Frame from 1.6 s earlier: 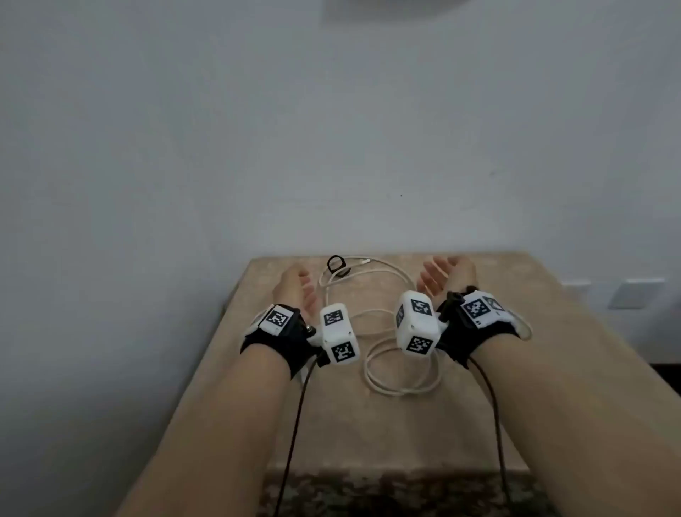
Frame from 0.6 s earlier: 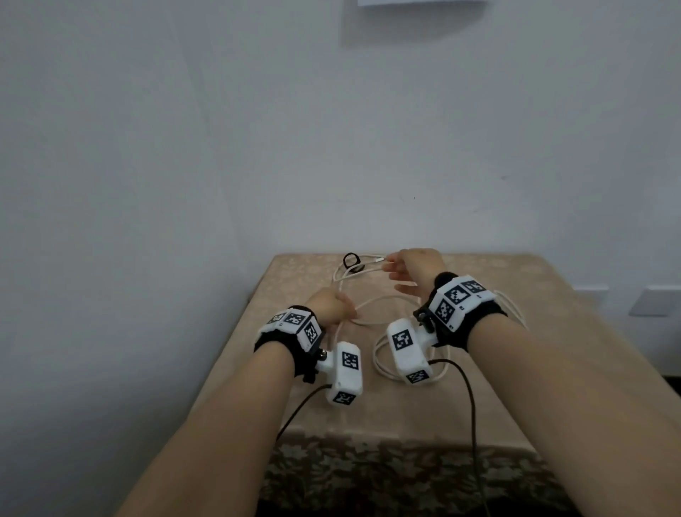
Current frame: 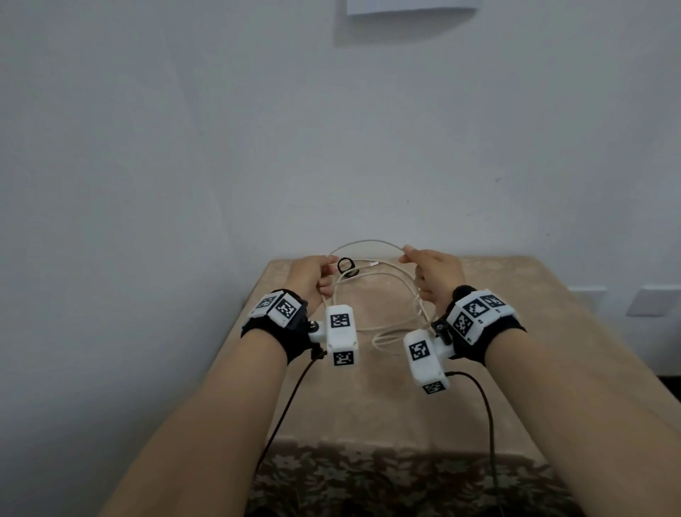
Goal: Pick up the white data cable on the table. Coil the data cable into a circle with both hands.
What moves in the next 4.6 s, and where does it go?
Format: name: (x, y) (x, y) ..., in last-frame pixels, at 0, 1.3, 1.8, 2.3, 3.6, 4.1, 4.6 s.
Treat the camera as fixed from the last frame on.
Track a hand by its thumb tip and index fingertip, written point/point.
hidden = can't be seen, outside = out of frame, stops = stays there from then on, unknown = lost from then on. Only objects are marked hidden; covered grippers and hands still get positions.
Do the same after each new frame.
white data cable: (381, 298) (376, 241) (372, 235) (369, 237) (372, 254) stops
left hand: (330, 264)/(334, 262) (338, 210)/(339, 223) (318, 209)/(325, 214) (341, 205)/(349, 221) (356, 228)/(359, 242) (348, 232)/(350, 241) (355, 244)/(354, 252)
right hand: (406, 247)/(403, 262) (392, 219)/(391, 236) (371, 235)/(368, 240) (385, 231)/(377, 229) (375, 240)/(374, 229) (382, 235)/(377, 232) (388, 223)/(378, 217)

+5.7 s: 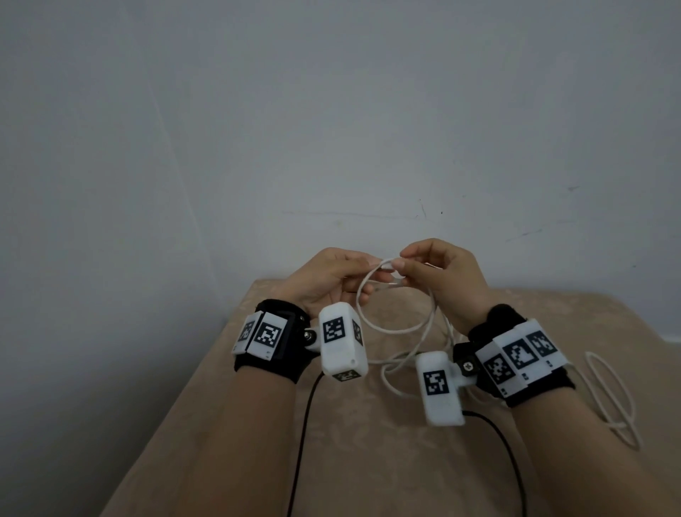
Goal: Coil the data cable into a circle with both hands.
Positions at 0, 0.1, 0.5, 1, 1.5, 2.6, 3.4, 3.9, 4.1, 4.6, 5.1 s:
white data cable: (402, 320) (400, 319) (389, 303) (393, 296) (384, 291) (392, 304) (397, 316) (397, 319) (393, 313) (402, 316) (378, 290)
left hand: (377, 262)/(390, 270) (373, 259)/(386, 266) (348, 251)/(360, 257) (344, 247)/(351, 251) (329, 224)/(345, 233) (343, 245)/(355, 250) (360, 255)/(381, 280) (360, 256)/(374, 258) (354, 245)/(359, 249) (374, 253)/(376, 276) (299, 218)/(305, 240)
right hand: (393, 263)/(403, 257) (393, 272)/(397, 261) (399, 276)/(397, 266) (408, 257)/(403, 268) (434, 244)/(427, 251) (415, 248)/(406, 250) (408, 244)/(404, 244) (395, 249)/(393, 243) (403, 245)/(396, 242) (392, 256)/(385, 254) (438, 260)/(424, 259)

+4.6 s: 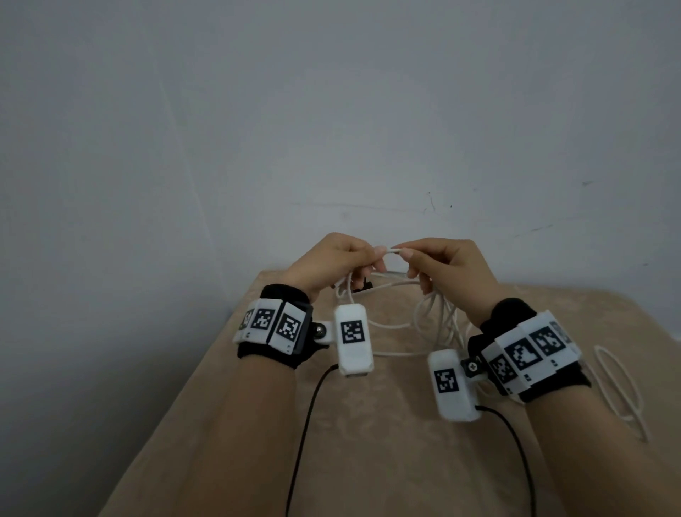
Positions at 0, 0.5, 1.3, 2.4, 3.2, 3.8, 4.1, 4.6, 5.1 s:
white data cable: (410, 309) (386, 282) (391, 280) (410, 302) (408, 278) (401, 281) (413, 289) (398, 275) (406, 273)
left hand: (383, 245)/(384, 269) (308, 209)/(314, 232) (307, 206)/(314, 227) (403, 225)/(403, 265) (356, 242)/(360, 249) (401, 201)/(407, 242) (402, 219)/(391, 258) (352, 202)/(350, 221) (364, 215)/(374, 223)
right hand: (402, 248)/(394, 247) (447, 253)/(433, 252) (422, 271)/(419, 271) (401, 243)/(391, 235) (455, 212)/(448, 182) (415, 237)/(410, 234) (407, 238)/(414, 237) (411, 241)/(397, 242) (432, 213)/(412, 222)

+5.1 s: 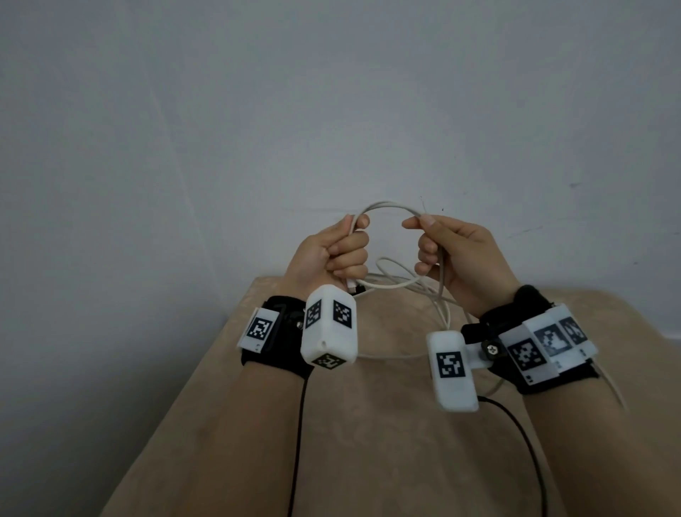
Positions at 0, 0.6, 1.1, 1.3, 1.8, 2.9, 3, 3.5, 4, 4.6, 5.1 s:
white data cable: (398, 277) (401, 298) (395, 283) (386, 282) (371, 272) (388, 276) (387, 276) (384, 270) (394, 296) (400, 299) (389, 284)
left hand: (356, 219)/(365, 228) (379, 228)/(377, 264) (355, 212)/(349, 239) (335, 203)/(332, 230) (276, 197)/(277, 222) (334, 203)/(336, 227) (335, 203)/(337, 226) (331, 199)/(333, 221) (360, 222)/(376, 262) (378, 231)/(365, 256) (347, 210)/(339, 235)
right hand: (423, 217)/(403, 226) (401, 246)/(392, 263) (419, 216)/(399, 249) (418, 232)/(410, 252) (452, 281)/(446, 271) (427, 215)/(422, 230) (426, 217)/(420, 230) (417, 223)/(402, 232) (411, 244)/(401, 257) (399, 236)/(390, 248) (412, 226)/(406, 251)

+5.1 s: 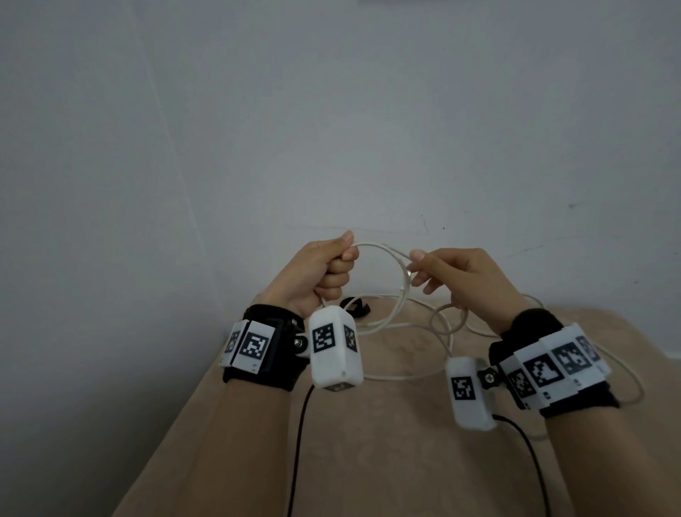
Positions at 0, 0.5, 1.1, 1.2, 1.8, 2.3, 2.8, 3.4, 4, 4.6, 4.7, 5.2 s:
white data cable: (392, 304) (390, 298) (397, 319) (397, 323) (395, 325) (383, 301) (402, 301) (364, 275) (380, 286) (384, 285) (383, 283) (392, 286)
left hand: (350, 231)/(342, 255) (347, 227)/(343, 254) (367, 244)/(373, 282) (380, 249)/(382, 292) (394, 257)/(387, 290) (346, 228)/(335, 259) (377, 225)/(370, 262) (293, 207)/(305, 234) (324, 212)/(328, 242) (337, 210)/(342, 239) (335, 209)/(343, 235) (351, 222)/(354, 243)
right hand: (414, 247)/(408, 271) (408, 259)/(401, 269) (395, 277)/(397, 301) (389, 285)/(399, 310) (387, 272)/(387, 291) (417, 270)/(410, 267) (401, 277)/(393, 282) (417, 272)/(410, 284) (435, 267)/(417, 246) (425, 228)/(396, 242) (424, 229)/(392, 242) (426, 231)/(419, 255)

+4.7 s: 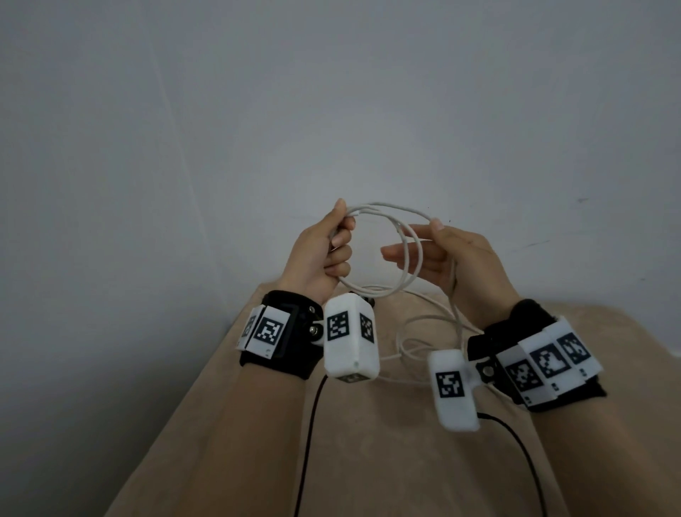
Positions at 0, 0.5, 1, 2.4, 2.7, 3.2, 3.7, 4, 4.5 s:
white data cable: (388, 275) (398, 278) (403, 295) (395, 302) (398, 300) (376, 274) (381, 269) (380, 267) (386, 278)
left hand: (341, 199)/(349, 226) (358, 212)/(360, 233) (377, 223)/(384, 273) (386, 231)/(385, 263) (383, 225)/(371, 256) (341, 206)/(339, 236) (337, 201)/(341, 229) (333, 201)/(341, 227) (341, 217)/(359, 238)
right hand: (431, 221)/(398, 233) (433, 223)/(426, 247) (418, 241)/(426, 272) (412, 247)/(396, 257) (413, 239)/(394, 250) (411, 251)/(403, 249) (400, 248)/(437, 252) (410, 245)/(402, 243) (420, 247)/(407, 259)

